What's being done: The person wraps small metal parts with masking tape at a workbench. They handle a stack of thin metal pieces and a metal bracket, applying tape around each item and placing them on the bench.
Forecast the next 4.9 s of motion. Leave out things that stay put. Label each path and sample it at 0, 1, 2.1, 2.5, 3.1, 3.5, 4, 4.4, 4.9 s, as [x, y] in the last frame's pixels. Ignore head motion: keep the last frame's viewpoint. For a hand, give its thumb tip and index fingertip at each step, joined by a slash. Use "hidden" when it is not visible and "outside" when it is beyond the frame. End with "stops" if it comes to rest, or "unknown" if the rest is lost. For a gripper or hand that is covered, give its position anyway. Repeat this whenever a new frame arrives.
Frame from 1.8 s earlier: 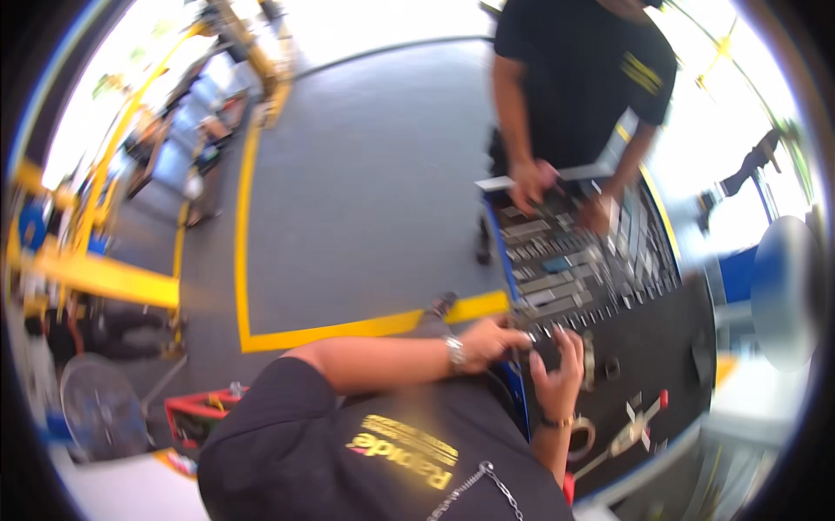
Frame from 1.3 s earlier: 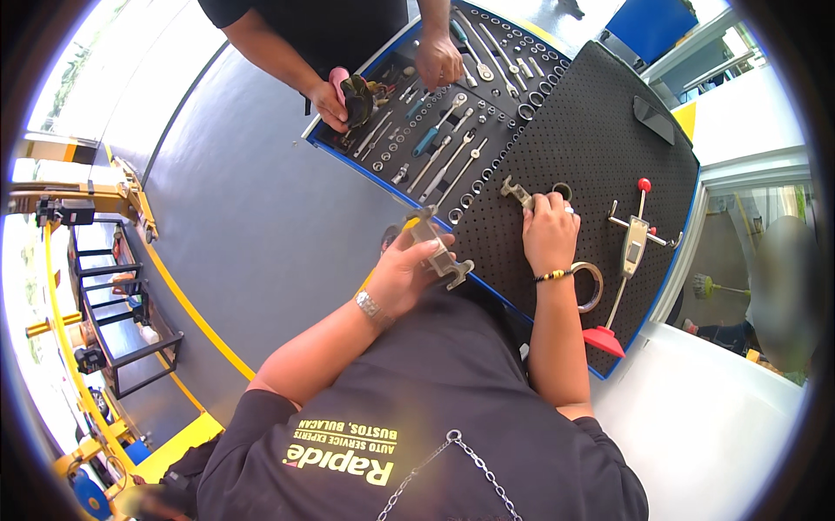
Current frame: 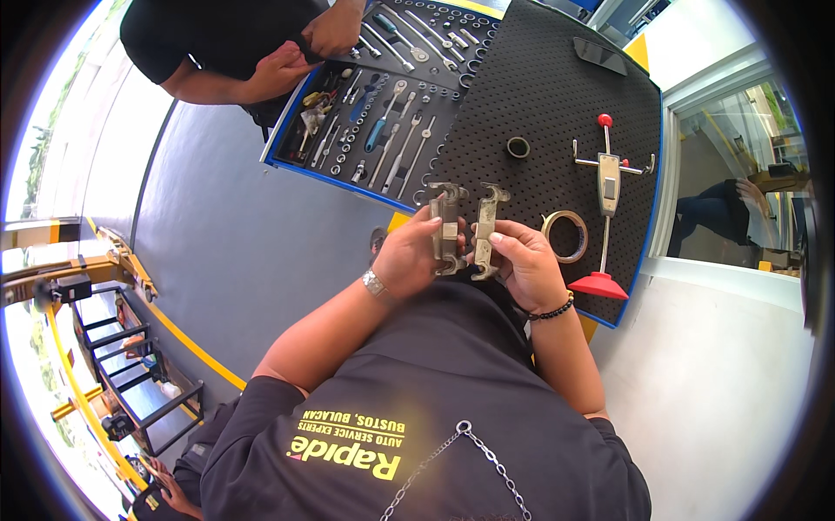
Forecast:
metal brake pad bracket: [447, 229] [441, 201] [433, 217] [439, 220] [443, 224] [442, 217] [435, 218] [429, 240] [422, 240]
metal brake pad bracket: [487, 231] [450, 197] [440, 215] [447, 218] [454, 224] [459, 221] [454, 227] [451, 246] [443, 244]
left hand: [433, 219]/[451, 201] [451, 216]/[449, 183] [439, 211]/[428, 184] [443, 209]/[432, 183] [454, 219]/[439, 184] [456, 241]/[457, 185] [441, 233]/[456, 195] [424, 245]/[456, 186] [404, 236]/[463, 184]
right hand: [492, 233]/[474, 225] [462, 222]/[468, 198] [452, 222]/[452, 196] [457, 226]/[457, 199] [463, 235]/[464, 204] [471, 259]/[476, 216] [451, 255]/[466, 210] [484, 262]/[505, 228] [500, 270]/[512, 240]

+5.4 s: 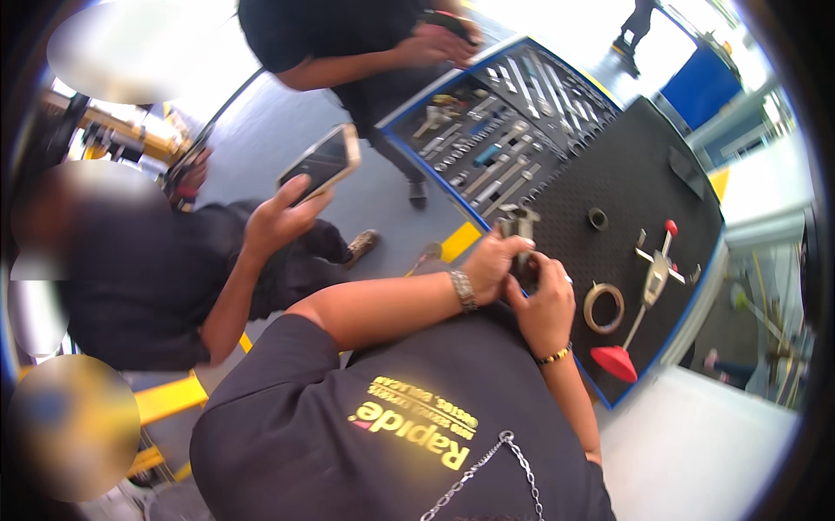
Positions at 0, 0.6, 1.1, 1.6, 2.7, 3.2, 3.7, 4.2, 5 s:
metal brake pad bracket: [513, 244] [557, 243] [537, 251] [532, 267] [539, 279] hidden hidden hidden hidden
metal brake pad bracket: [526, 245] [566, 240] [547, 253] [540, 260] [545, 271] stops
roll of masking tape: [603, 307] [603, 307] [603, 307] [603, 307] [603, 307] [602, 307] [554, 300] [527, 302] [517, 304]
left hand: [530, 242]/[528, 224] [566, 256]/[571, 235] [544, 275]/[545, 269] [519, 267]/[535, 245] [523, 265]/[525, 262] [543, 260]/[559, 232] [547, 287]/[556, 268] [530, 277]/[528, 276] [534, 261]/[532, 256]
right hand: [512, 277]/[532, 258] [549, 268]/[565, 260] [541, 280]/[553, 258] [541, 284]/[552, 265] [542, 287]/[553, 272] [580, 316]/[591, 315] [541, 328]/[550, 322] [515, 318]/[522, 311] [527, 294]/[513, 299]

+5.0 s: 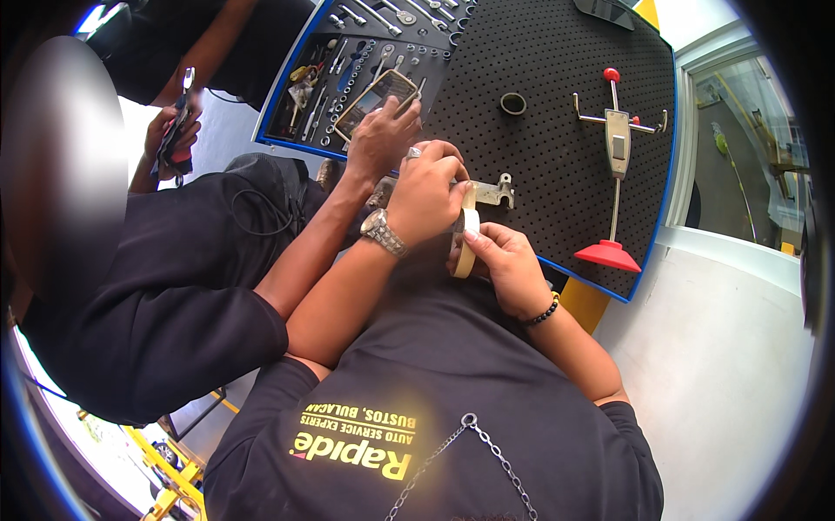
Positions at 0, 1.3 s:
left hand: [463, 186]/[459, 182] [480, 189]/[471, 182]
right hand: [467, 230]/[456, 240] [480, 215]/[477, 221]

